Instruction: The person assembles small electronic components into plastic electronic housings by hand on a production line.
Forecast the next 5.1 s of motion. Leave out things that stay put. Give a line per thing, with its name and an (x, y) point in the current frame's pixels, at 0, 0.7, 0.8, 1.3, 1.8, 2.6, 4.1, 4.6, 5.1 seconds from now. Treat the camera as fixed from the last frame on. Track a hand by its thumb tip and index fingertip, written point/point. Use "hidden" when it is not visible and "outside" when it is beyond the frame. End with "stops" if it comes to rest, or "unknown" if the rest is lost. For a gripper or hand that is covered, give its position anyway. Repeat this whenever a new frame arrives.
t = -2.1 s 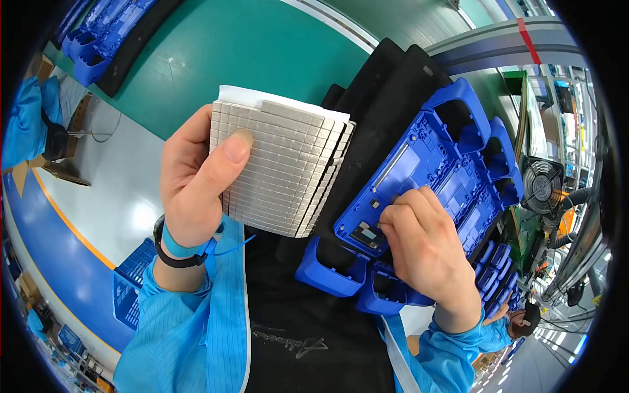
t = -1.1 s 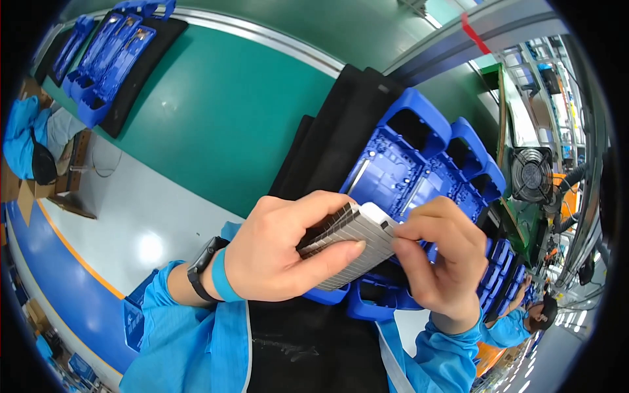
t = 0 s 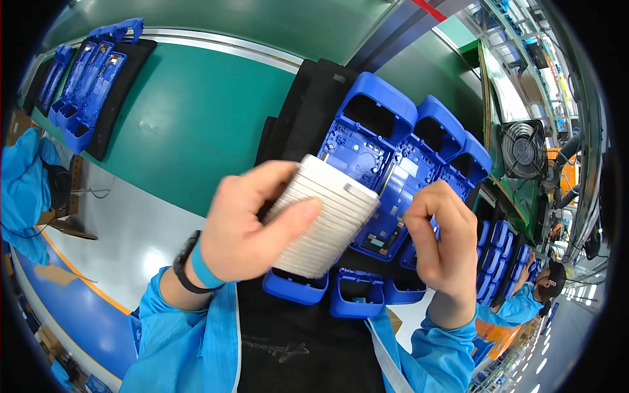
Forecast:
stack of silver foam pad sheets: (319, 218) (285, 206) (280, 204) (287, 206) (287, 210) (313, 225) (350, 220) (356, 226) (359, 225)
right hand: (415, 216)/(417, 218) (389, 220)/(389, 216) (388, 220)/(389, 216) (387, 222)/(390, 217) (397, 236)/(399, 231) (394, 237)/(394, 231) (434, 239)/(437, 237) (426, 244)/(431, 240) unknown

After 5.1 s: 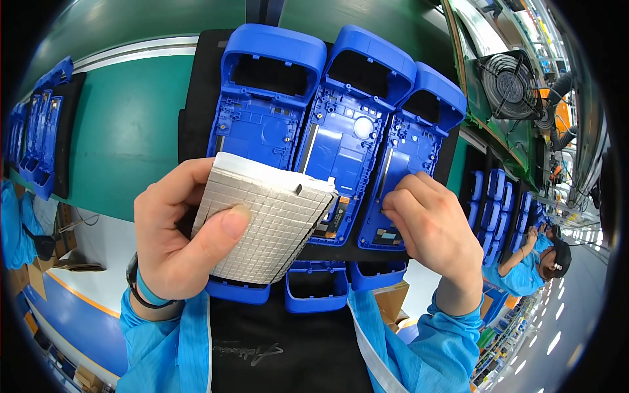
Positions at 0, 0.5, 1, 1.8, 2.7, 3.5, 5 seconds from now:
stack of silver foam pad sheets: (261, 219) (262, 219) (262, 219) (262, 219) (211, 210) (161, 218) (224, 114)
black foam tray with three blue housings: (336, 154) (336, 154) (336, 154) (336, 154) (336, 154) (336, 154) (384, 175)

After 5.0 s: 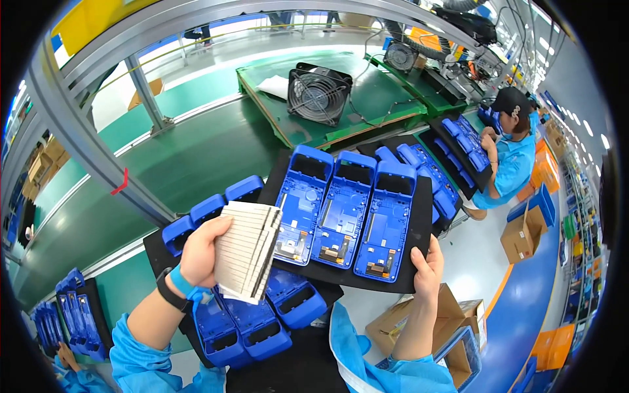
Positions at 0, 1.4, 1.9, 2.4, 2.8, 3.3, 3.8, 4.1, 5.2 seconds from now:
stack of silver foam pad sheets: (246, 251) (353, 311) (389, 268) (402, 267) (392, 307) (297, 334) (150, 338) (172, 308) (183, 280)
black foam tray with three blue housings: (344, 216) (386, 209) (393, 194) (396, 196) (407, 189) (421, 173) (423, 174) (407, 167) (407, 167)
left hand: (225, 219)/(251, 219) (336, 288)/(355, 277) (376, 252)/(388, 245) (390, 249)/(408, 249) (384, 283)/(398, 283) (267, 332)/(276, 316) (126, 336)/(132, 321) (147, 308)/(143, 290) (178, 282)/(176, 265)
right hand: (415, 249)/(419, 227) (437, 193)/(432, 176) (428, 162)/(436, 149) (423, 279)/(410, 257) (448, 232)/(449, 223) (454, 202)/(457, 193) (447, 198)/(446, 204) (453, 201)/(455, 198) (195, 256)/(186, 251)

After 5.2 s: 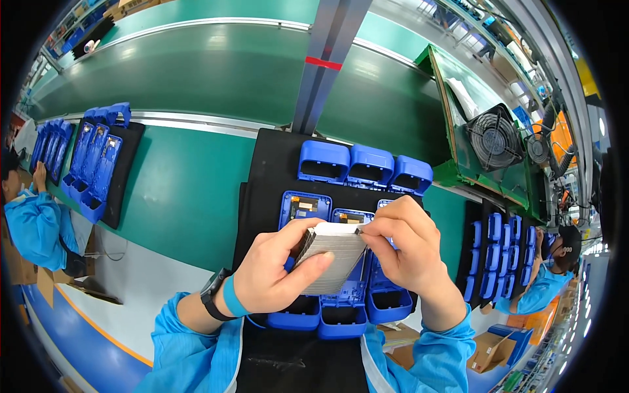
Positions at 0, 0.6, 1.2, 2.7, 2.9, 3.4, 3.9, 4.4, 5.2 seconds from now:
stack of silver foam pad sheets: (331, 257) (246, 229) (221, 249) (229, 247) (228, 248) (232, 248) (248, 251) (285, 262) (310, 263)
small silver foam pad: (359, 231) (325, 221) (303, 214) (301, 217) stops
left hand: (324, 258)/(325, 228) (233, 221)/(239, 204) (198, 242)/(207, 223) (209, 242)/(217, 224) (209, 242)/(218, 225) (212, 243)/(220, 225) (231, 249)/(238, 227) (280, 266)/(280, 238) (311, 277)/(305, 242)
right hand: (364, 234)/(370, 228) (353, 226)/(353, 226) (317, 209)/(318, 208) (317, 216)/(318, 212) (318, 217)/(318, 212) (330, 230)/(328, 226) (328, 230)/(328, 225) (338, 241)/(337, 231) (347, 244)/(351, 238)

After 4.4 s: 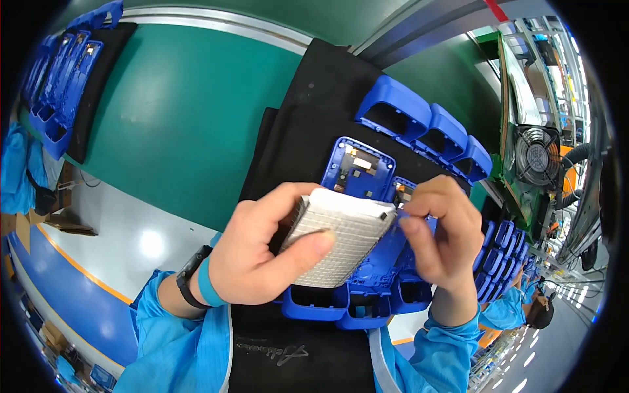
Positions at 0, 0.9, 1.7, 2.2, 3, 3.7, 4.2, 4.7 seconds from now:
stack of silver foam pad sheets: (334, 236) (369, 243) (289, 203) (285, 206) (276, 205) (268, 204) (311, 221) (365, 240)
small silver foam pad: hidden (413, 223) (407, 207) stops
left hand: (328, 241)/(330, 197) (366, 262)/(367, 212) (260, 191)/(262, 152) (253, 197)/(253, 154) unknown
right hand: (402, 216)/(409, 207) (407, 221)/(420, 218) (412, 209)/(415, 206) (409, 207)/(412, 203) (412, 210)/(414, 204) (418, 224)/(421, 220) (415, 223)/(418, 219) (432, 231)/(441, 225)

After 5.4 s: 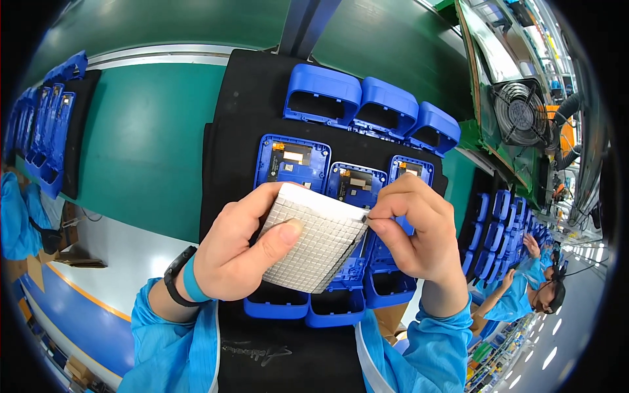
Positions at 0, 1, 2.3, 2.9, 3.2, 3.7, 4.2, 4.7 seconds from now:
stack of silver foam pad sheets: (310, 238) (289, 225) (328, 238) (332, 240) (261, 215) (188, 217) (187, 216) (167, 248)
left hand: (300, 232)/(308, 198) (287, 226)/(283, 184) (326, 246)/(325, 196) (328, 249)/(331, 201) (247, 212)/(237, 163) (161, 212)/(163, 173) (158, 210)/(157, 172) (137, 227)/(158, 192)
right hand: (373, 221)/(379, 213) (419, 189)/(421, 186) (409, 209)/(415, 201) (387, 225)/(393, 220) (438, 202)/(440, 199) (424, 199)/(426, 193) (424, 200)/(426, 192) (437, 191)/(442, 181)

